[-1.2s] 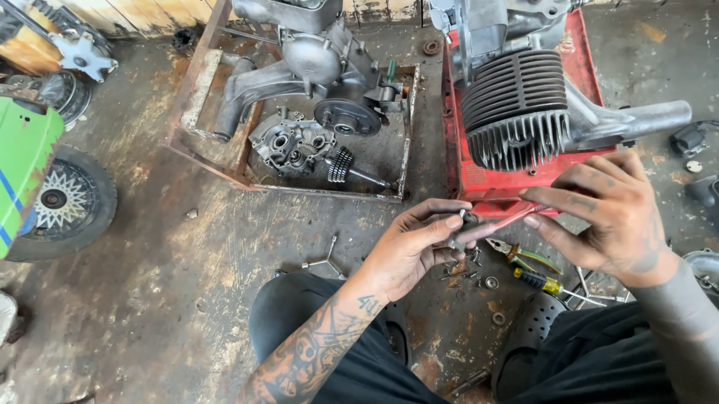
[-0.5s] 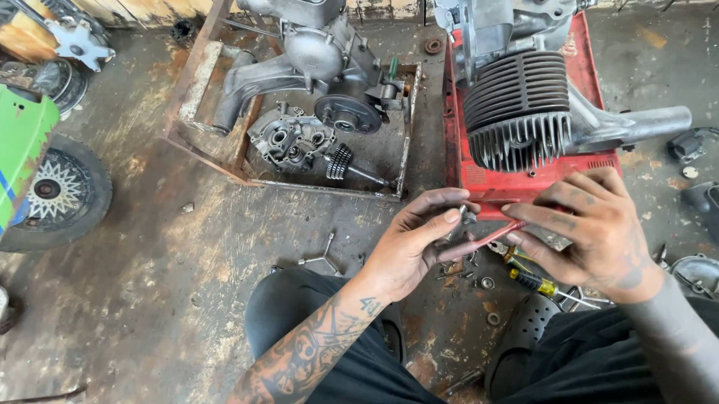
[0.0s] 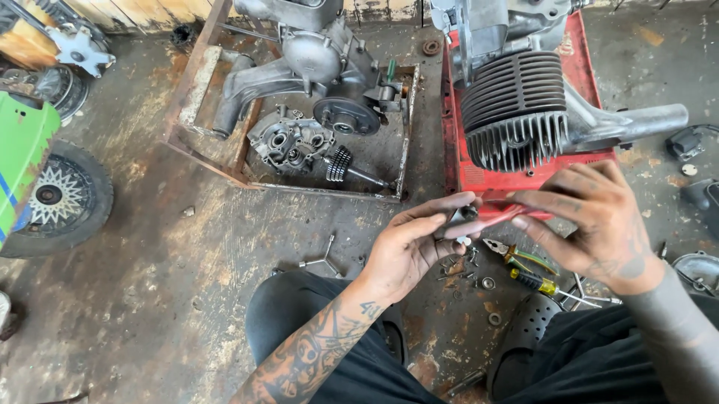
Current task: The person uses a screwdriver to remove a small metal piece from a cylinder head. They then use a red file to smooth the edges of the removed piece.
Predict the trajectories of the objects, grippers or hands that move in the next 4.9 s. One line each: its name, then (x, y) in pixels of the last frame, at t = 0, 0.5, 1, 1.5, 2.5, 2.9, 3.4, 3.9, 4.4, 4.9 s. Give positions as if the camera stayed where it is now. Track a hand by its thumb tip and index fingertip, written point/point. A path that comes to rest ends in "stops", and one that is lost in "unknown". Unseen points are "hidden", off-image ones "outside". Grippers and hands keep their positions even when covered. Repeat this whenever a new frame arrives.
small metal bracket: (463, 215) (465, 207) (464, 206) (462, 203) (458, 205) (443, 194) (430, 186) (442, 196) stops
red-handled brush-like file: (499, 218) (500, 213) (495, 213) (498, 207) (502, 189) (494, 191) (486, 199) (484, 198) (474, 207) (475, 208)
left hand: (438, 219)/(468, 197) (453, 231)/(466, 184) (456, 233)/(449, 174) (463, 237)/(447, 173) (450, 229)/(442, 176) (438, 224)/(424, 173) (424, 209)/(417, 165) (439, 221)/(430, 172) (431, 213)/(433, 177) (430, 218)/(435, 170)
right hand: (519, 224)/(516, 199) (519, 226)/(515, 203) (517, 226)/(509, 201) (522, 221)/(522, 198) (522, 203)/(526, 186) (514, 214)/(508, 201) (505, 219)/(506, 201) (505, 221)/(503, 203) (490, 235)/(482, 222) (497, 233)/(495, 218)

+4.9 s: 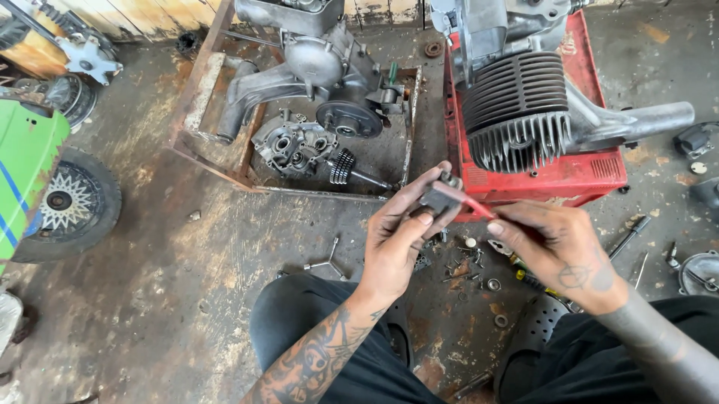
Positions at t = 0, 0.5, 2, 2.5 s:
red-handled brush-like file: (476, 208) (488, 207) (474, 201) (459, 216)
left hand: (431, 217)/(436, 170) (439, 218)/(442, 174) (436, 206)/(430, 177) (420, 197)/(431, 183)
right hand: (498, 232)/(497, 218) (506, 233)/(492, 235) (486, 223)/(477, 226) (470, 230)/(468, 229)

